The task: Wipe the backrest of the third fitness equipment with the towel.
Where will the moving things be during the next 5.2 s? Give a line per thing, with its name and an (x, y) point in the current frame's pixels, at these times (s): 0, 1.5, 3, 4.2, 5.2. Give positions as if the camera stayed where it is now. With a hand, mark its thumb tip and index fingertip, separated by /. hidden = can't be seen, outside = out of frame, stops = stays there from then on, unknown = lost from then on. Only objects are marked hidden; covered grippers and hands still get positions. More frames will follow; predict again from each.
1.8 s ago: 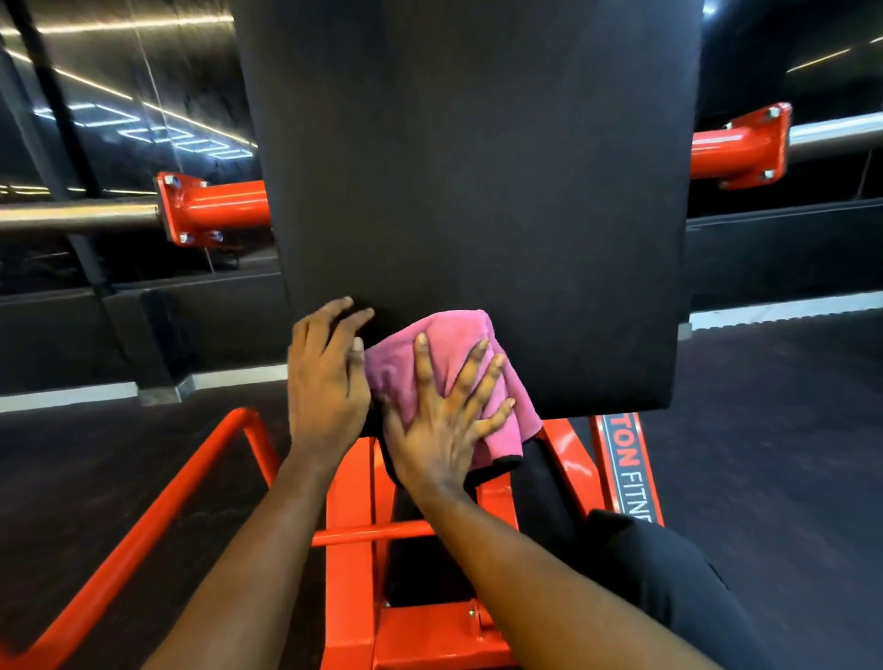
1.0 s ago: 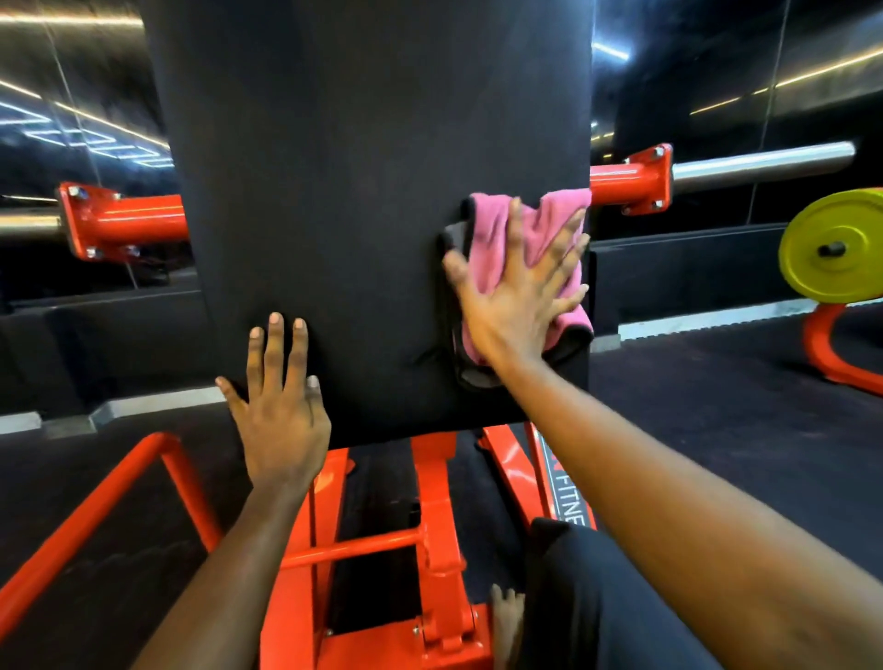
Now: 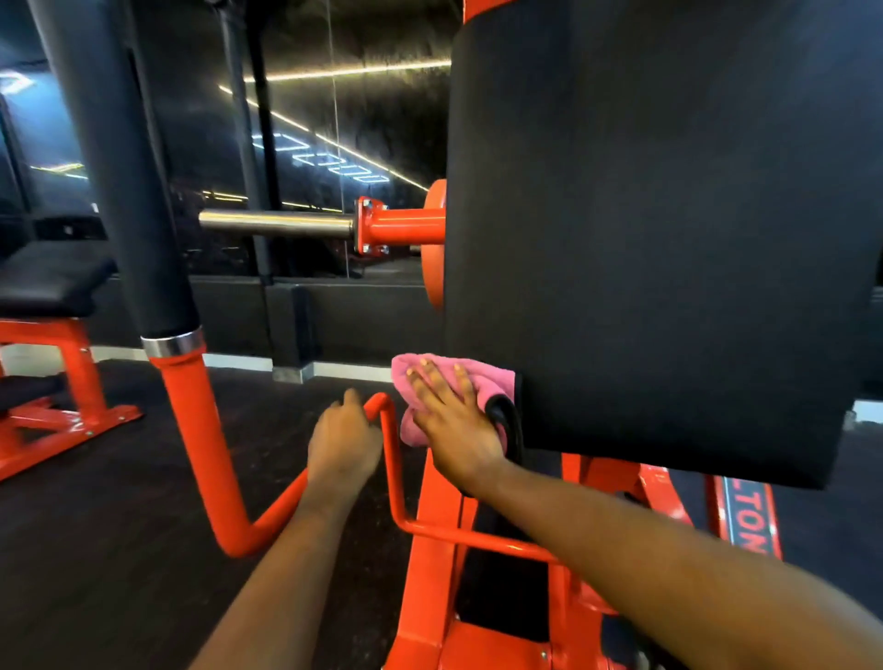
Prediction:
pink towel with black trim: (458, 394) (463, 260) (432, 398) (515, 428) (523, 442)
left hand: (365, 419)/(359, 408) (356, 333)/(365, 306) (403, 359)/(411, 331) (361, 349)/(349, 366) (353, 345)/(324, 375)
right hand: (442, 430)/(414, 386) (411, 273)/(417, 262) (434, 310)/(438, 298) (685, 372)/(683, 391) (683, 360)/(702, 392)

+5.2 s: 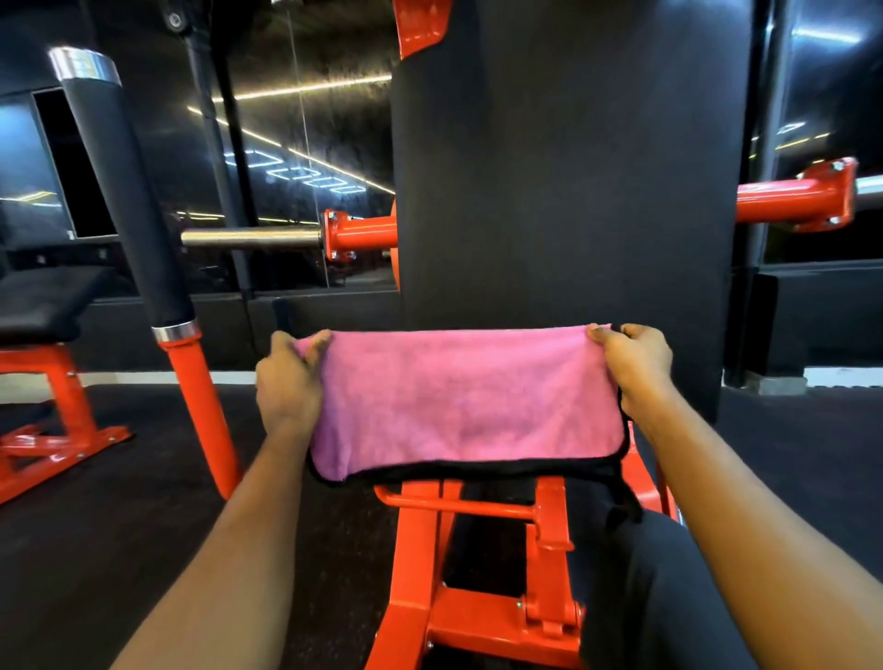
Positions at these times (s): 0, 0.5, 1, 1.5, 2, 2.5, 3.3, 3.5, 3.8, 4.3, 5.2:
pink towel with black trim: (466, 401) (428, 450) (390, 437) (381, 422) (414, 339) (406, 291) (407, 187) (408, 243) (410, 241) (409, 189) (415, 83)
left hand: (322, 331)/(300, 359) (435, 355)/(414, 377) (350, 357)/(369, 353) (374, 378)/(357, 375) (430, 302)/(398, 308) (400, 243)/(384, 224) (405, 167)/(380, 144) (400, 225)/(385, 218) (399, 212)/(386, 200) (403, 167)/(375, 149) (415, 68)/(410, 29)
right hand: (592, 326)/(606, 349) (444, 389)/(431, 389) (440, 437)/(431, 387) (373, 358)/(359, 341) (482, 268)/(465, 233) (483, 267)/(475, 220) (497, 168)/(502, 120) (496, 169)/(500, 121) (497, 168)/(502, 120) (505, 120)/(519, 73) (511, 108)/(527, 59)

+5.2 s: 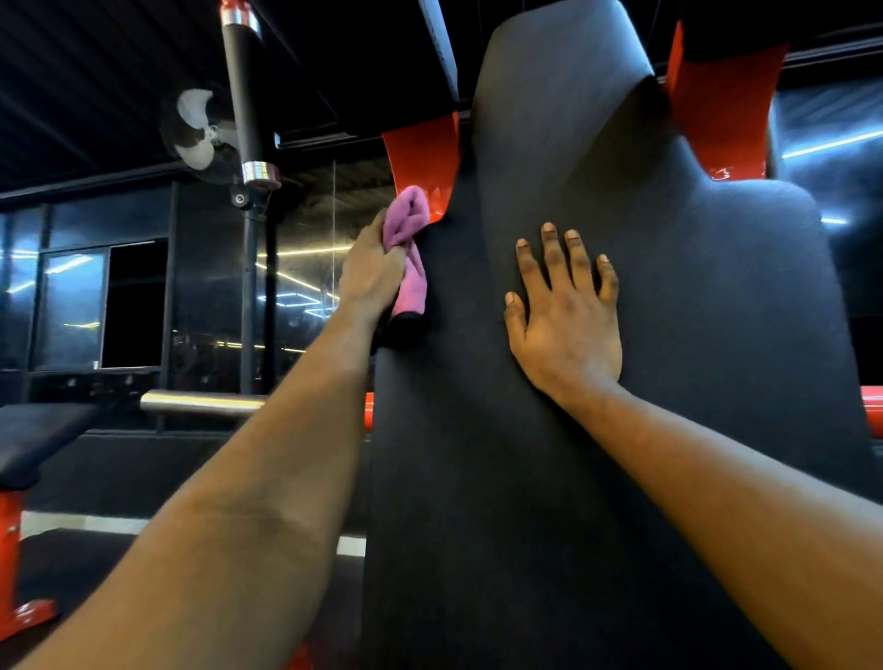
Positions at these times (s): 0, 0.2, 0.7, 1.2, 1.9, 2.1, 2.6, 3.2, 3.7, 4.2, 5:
pink towel with black trim: (408, 260) (429, 250) (427, 254) (394, 359) (512, 409) (525, 413) (554, 380) (677, 171) (713, 184) (743, 195) (873, 419)
left hand: (408, 245)/(406, 210) (424, 237)/(432, 205) (417, 249)/(439, 209) (379, 350)/(380, 299) (471, 361)/(474, 313) (447, 389)/(442, 344) (438, 374)/(437, 351) (507, 314)/(487, 277) (518, 317)/(485, 276) (525, 316)/(487, 279) (604, 361)/(562, 310)
right hand: (519, 291)/(537, 240) (518, 292)/(536, 241) (519, 293)/(536, 242) (519, 294)/(534, 244) (560, 341)/(558, 337) (576, 311)/(568, 301) (466, 448)/(484, 358) (619, 193)/(639, 135) (684, 195)/(686, 139) (711, 197)/(719, 152) (857, 369)/(847, 374)

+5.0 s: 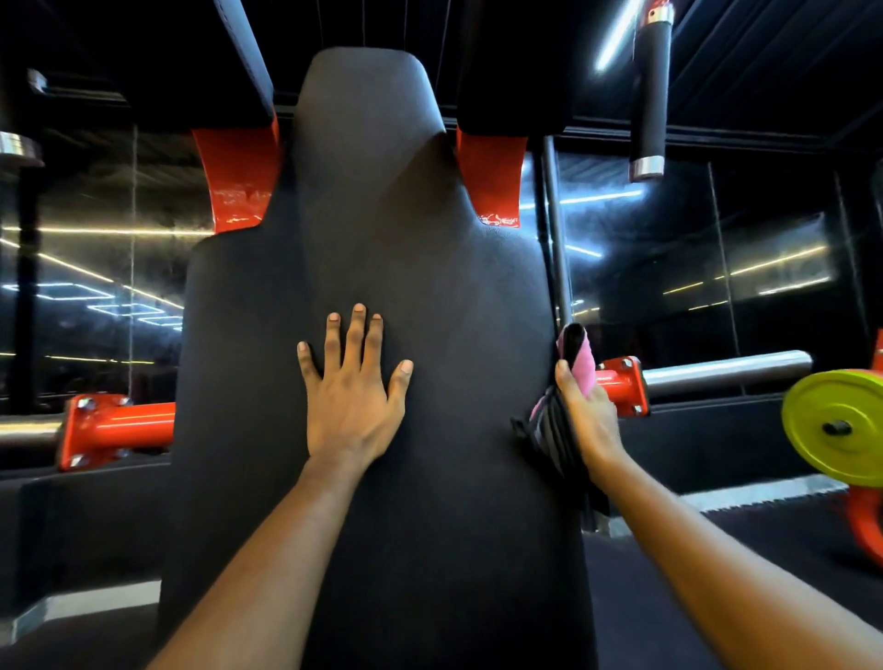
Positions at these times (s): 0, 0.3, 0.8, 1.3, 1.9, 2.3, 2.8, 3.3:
pink towel with black trim: (566, 394) (540, 281) (571, 484) (530, 363) (425, 486) (557, 340) (587, 582) (580, 541)
left hand: (401, 360)/(370, 318) (394, 361)/(369, 320) (387, 371)/(368, 329) (314, 414)/(314, 375) (298, 458)/(304, 412) (350, 469)/(339, 417) (364, 502)/(346, 446) (367, 502)/(347, 445)
right hand: (555, 362)/(557, 365) (527, 252)/(546, 250) (557, 463)/(568, 484) (488, 365)/(520, 332) (416, 518)/(400, 458) (527, 345)/(552, 312) (565, 549)/(573, 549) (568, 523)/(588, 523)

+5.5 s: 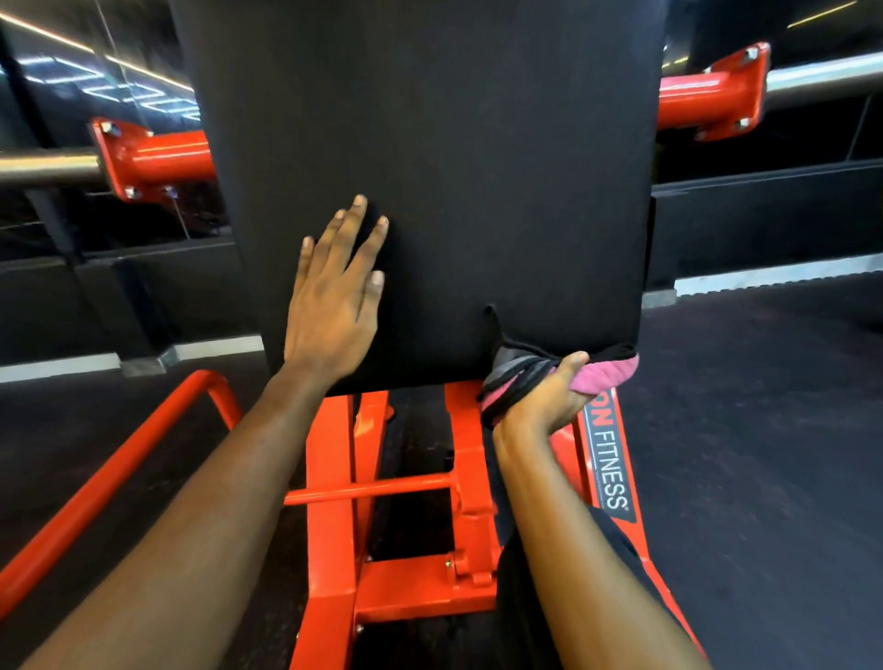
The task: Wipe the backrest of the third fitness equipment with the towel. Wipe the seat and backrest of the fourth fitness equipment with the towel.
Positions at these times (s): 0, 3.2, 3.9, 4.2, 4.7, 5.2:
pink towel with black trim: hidden (383, 430) (491, 464) (695, 449) outside outside
left hand: (362, 278)/(368, 222) (186, 381)/(204, 365) (483, 380)/(493, 353) (634, 315)/(574, 331) outside/(871, 321) outside

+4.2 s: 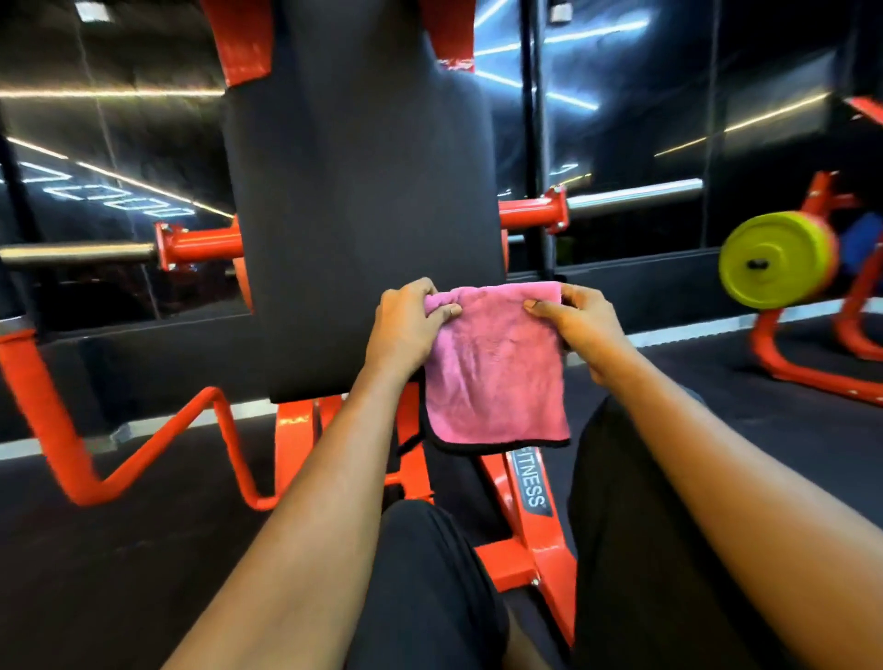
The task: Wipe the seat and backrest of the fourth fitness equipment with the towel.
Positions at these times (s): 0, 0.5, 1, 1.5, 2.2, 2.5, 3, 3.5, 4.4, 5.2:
pink towel with black trim: (497, 366) (686, 369) outside outside hidden hidden hidden hidden hidden hidden
left hand: (461, 305)/(437, 315) (659, 320)/(631, 328) (882, 333)/(847, 341) outside unknown
right hand: (532, 304)/(530, 301) (730, 316)/(718, 326) outside outside unknown

